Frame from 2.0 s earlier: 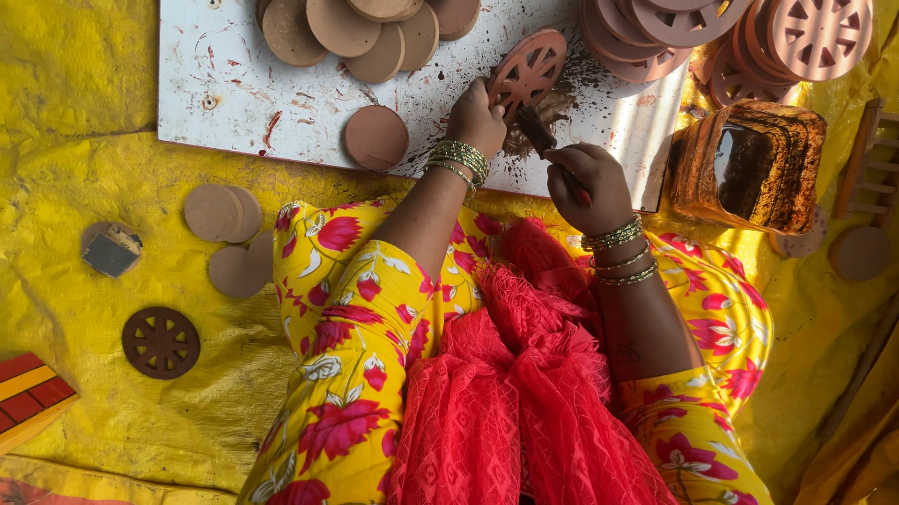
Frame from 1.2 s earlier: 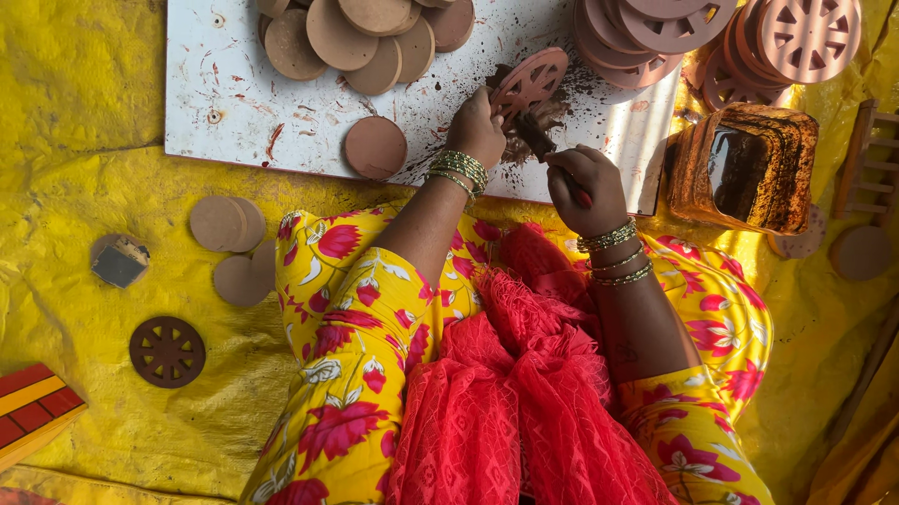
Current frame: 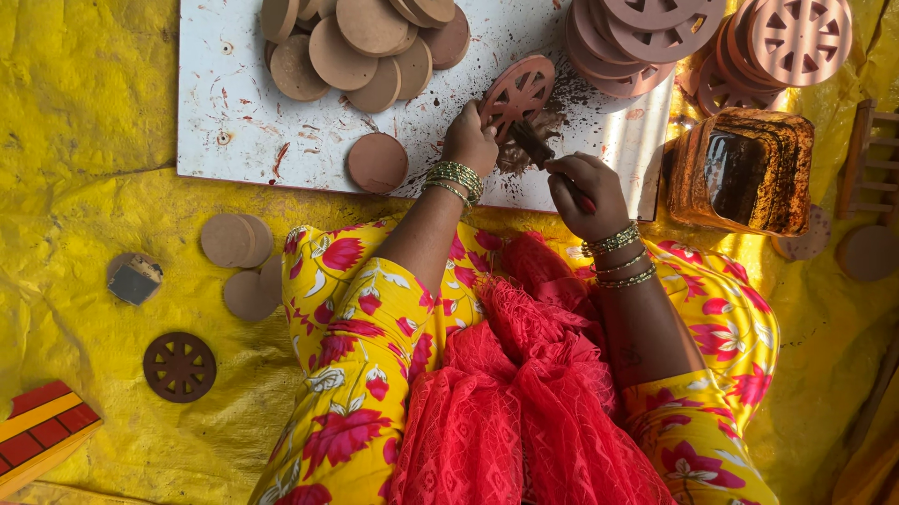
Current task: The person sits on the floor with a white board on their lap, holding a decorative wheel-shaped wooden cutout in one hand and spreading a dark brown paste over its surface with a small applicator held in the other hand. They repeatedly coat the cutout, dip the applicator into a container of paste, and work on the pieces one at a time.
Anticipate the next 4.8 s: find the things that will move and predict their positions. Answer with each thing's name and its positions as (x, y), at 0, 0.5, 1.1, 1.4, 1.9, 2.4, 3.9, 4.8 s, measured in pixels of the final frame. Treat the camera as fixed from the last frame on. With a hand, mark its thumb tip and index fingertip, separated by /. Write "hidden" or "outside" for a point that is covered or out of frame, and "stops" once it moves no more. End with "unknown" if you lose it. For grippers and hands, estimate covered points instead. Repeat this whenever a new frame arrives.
reddish-brown wooden wheel cutout: (517, 97) (508, 93) (506, 93) (516, 89) (503, 93) (506, 99) (511, 115) (528, 100)
paintbrush with red-tipped handle: (552, 166) (545, 165) (549, 161) (560, 156) (556, 158) (547, 166) (551, 175) (567, 177)
left hand: (492, 129)/(487, 111) (488, 127)/(478, 110) (490, 111)/(475, 77) (509, 122)/(491, 78) (487, 123)/(467, 74) (483, 127)/(463, 75) (481, 132)/(471, 79) (495, 126)/(486, 97)
right hand: (552, 180)/(547, 168) (544, 176)/(539, 164) (548, 170)/(545, 159) (561, 168)/(558, 157) (556, 173)/(553, 161) (548, 183)/(543, 169) (549, 192)/(544, 180) (567, 194)/(562, 180)

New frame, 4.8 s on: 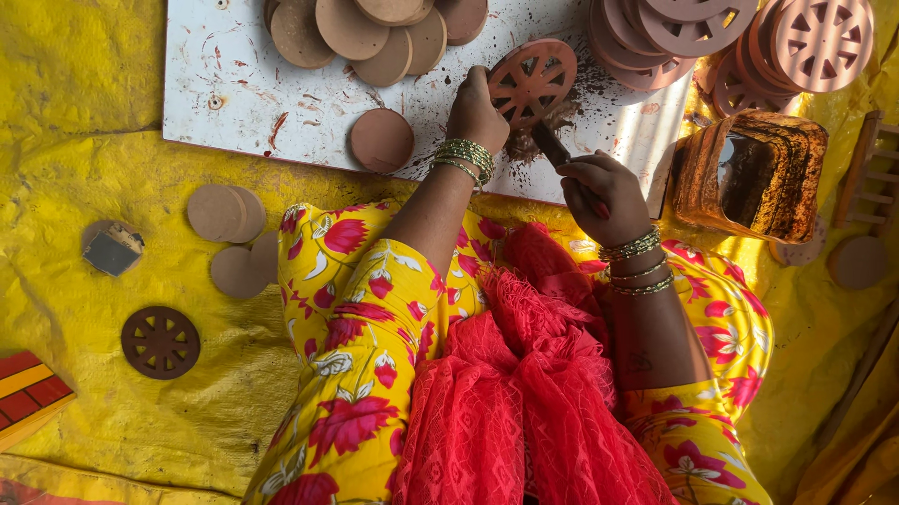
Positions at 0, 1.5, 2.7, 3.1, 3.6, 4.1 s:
paintbrush with red-tipped handle: (567, 167) (560, 150) (564, 148) (569, 146) (557, 148) (568, 152)
right hand: (565, 184)/(561, 170) (559, 160)/(555, 150) (559, 157)/(556, 146) (563, 154)/(561, 144) (554, 157)/(552, 147) (562, 159)/(558, 150)

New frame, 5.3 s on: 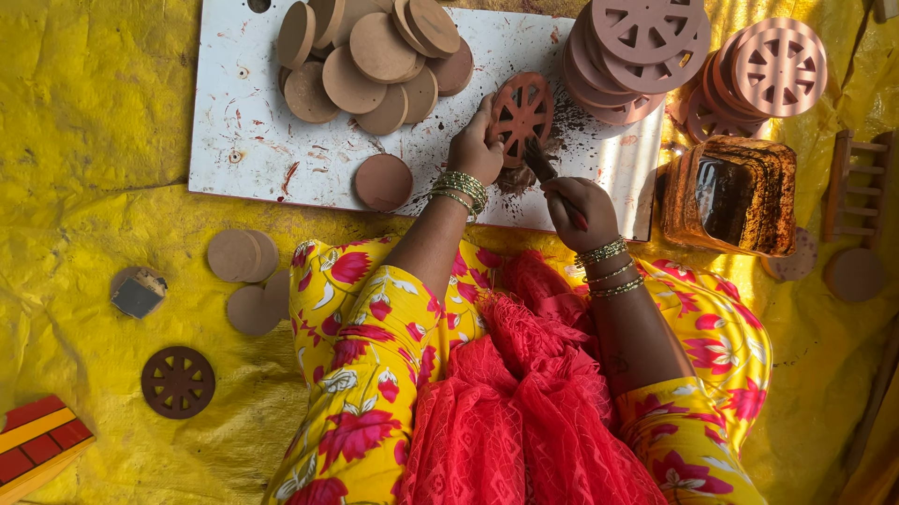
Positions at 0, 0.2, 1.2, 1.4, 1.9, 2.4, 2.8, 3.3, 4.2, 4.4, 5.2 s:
paintbrush with red-tipped handle: (553, 184) (564, 190) (573, 187) (561, 186) (564, 186) (548, 190) (549, 189) (554, 182) (555, 184) (572, 174) (565, 179)
left hand: (498, 143)/(490, 91) (495, 145)/(492, 94) (492, 141)/(490, 101) (489, 145)/(487, 104) (486, 142)/(484, 103) (483, 152)/(474, 126) (483, 153)/(468, 127) (481, 149)/(472, 124) (488, 149)/(484, 121) stops
right hand: (549, 195)/(545, 188) (560, 202)/(557, 190) (561, 199)/(564, 186) (557, 195)/(559, 183) (552, 195)/(554, 184) (543, 201)/(545, 189) (542, 195)/(544, 187) (548, 185)/(550, 178) (550, 186)/(553, 179) (571, 173)/(568, 169) (558, 178)/(557, 172)

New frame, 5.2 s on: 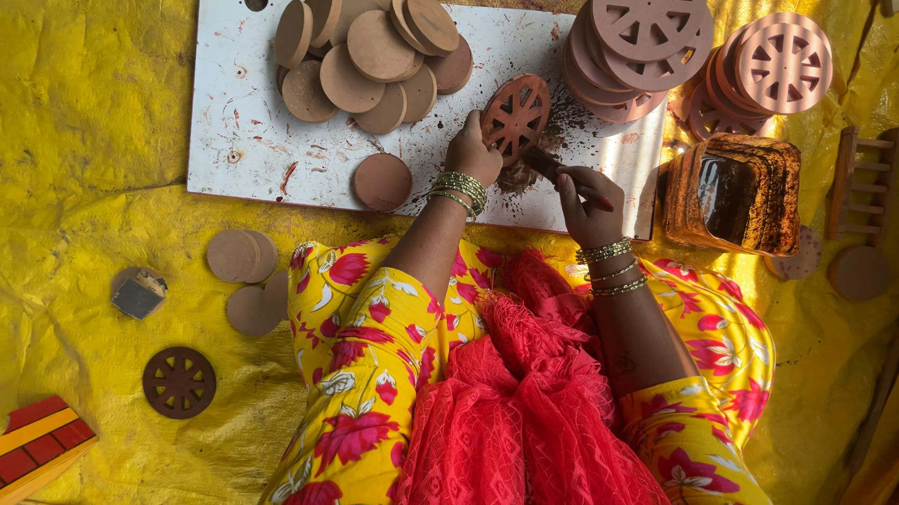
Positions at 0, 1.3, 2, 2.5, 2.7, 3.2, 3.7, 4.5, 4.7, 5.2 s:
reddish-brown wooden wheel cutout: (515, 119) (529, 121) (514, 107) (516, 108) (522, 102) (511, 131) (505, 137) (519, 138) stops
left hand: (492, 146)/(485, 119) (496, 146)/(495, 109) (489, 139)/(470, 84) (502, 123)/(498, 115) (508, 124)/(505, 106) (501, 115)/(496, 96) (499, 128)/(503, 98) (506, 140)/(524, 105) stops
right hand: (559, 176)/(558, 170) (557, 170)/(558, 163) (543, 171)/(543, 160) (562, 162)/(563, 157) (557, 168)/(558, 161) (569, 167)/(574, 150) (554, 166)/(558, 151) (567, 160)/(564, 150) (574, 162)/(571, 154) (579, 168)/(576, 159)

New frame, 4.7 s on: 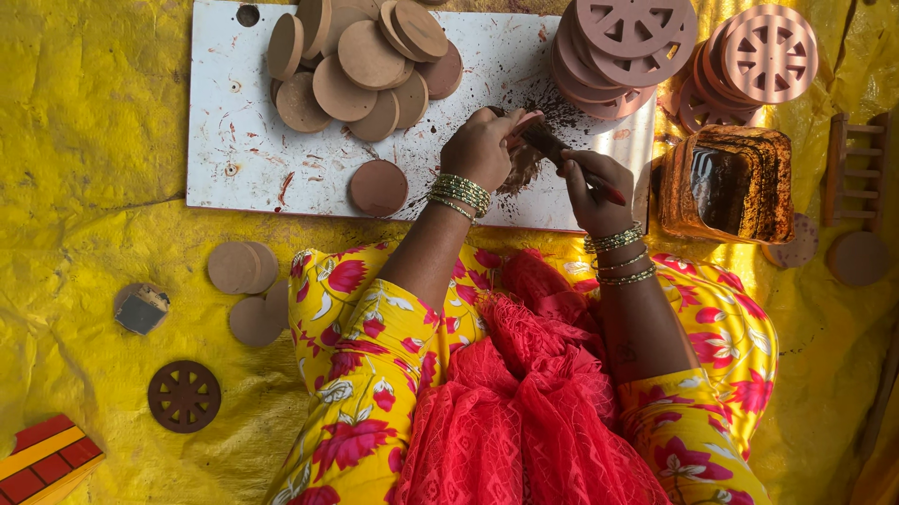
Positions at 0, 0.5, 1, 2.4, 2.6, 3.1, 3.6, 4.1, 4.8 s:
paintbrush with red-tipped handle: (572, 163) (578, 169) (570, 163) (573, 160) (575, 160) (566, 159) (531, 167) (544, 172) (552, 170)
left hand: (502, 141)/(521, 109) (499, 137)/(516, 105) (495, 137)/(509, 102) (494, 131)/(509, 96) (495, 135)/(509, 99) (491, 134)/(502, 98) stops
right hand: (569, 162)/(566, 153) (574, 168)/(571, 159) (567, 166)/(564, 156) (576, 157)/(568, 152) (579, 159)/(572, 154) (569, 159)/(561, 153) (530, 182)/(528, 169) (540, 178)/(536, 166) (547, 178)/(542, 168)

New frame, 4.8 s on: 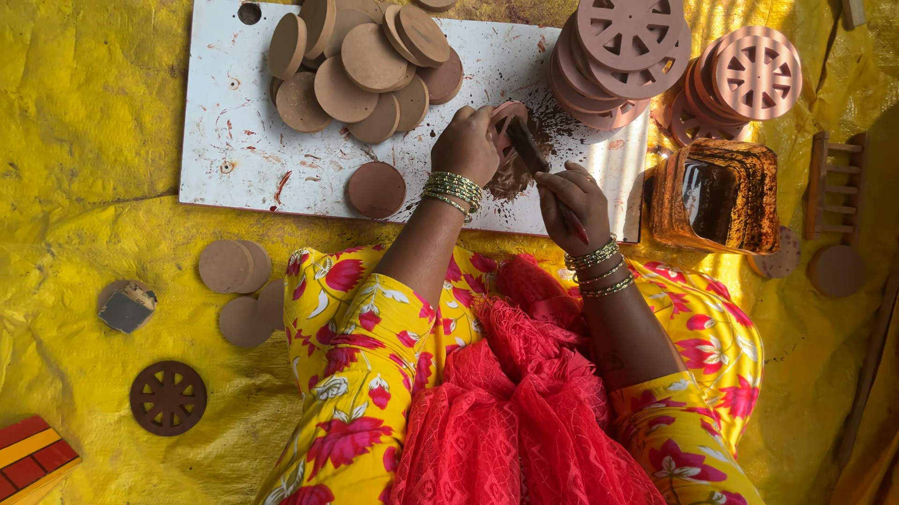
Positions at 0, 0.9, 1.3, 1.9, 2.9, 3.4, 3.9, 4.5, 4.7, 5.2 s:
reddish-brown wooden wheel cutout: (506, 137) (509, 111) (514, 99) (513, 102) (498, 137) (493, 149) (499, 148) (503, 148) (500, 149) (495, 149)
paintbrush with red-tipped handle: (545, 178) (557, 161) (577, 172) (588, 167) (586, 172) (551, 182) (544, 177) (571, 172) (562, 168) (560, 168)
left hand: (489, 136)/(492, 110) (487, 122)/(493, 85) (495, 124)/(500, 71) (496, 127)/(499, 77) (473, 143)/(478, 96) (473, 160)/(480, 113) (474, 160)/(486, 112) (480, 164)/(492, 117) (479, 163)/(491, 118) (473, 166)/(483, 118)
right hand: (540, 187)/(536, 176) (550, 168)/(551, 155) (569, 169)/(572, 156) (604, 146)/(585, 140) (601, 173)/(587, 167) (553, 189)/(547, 178) (545, 192)/(538, 176) (580, 168)/(567, 164) (573, 166)/(562, 162) (578, 165)/(562, 158)

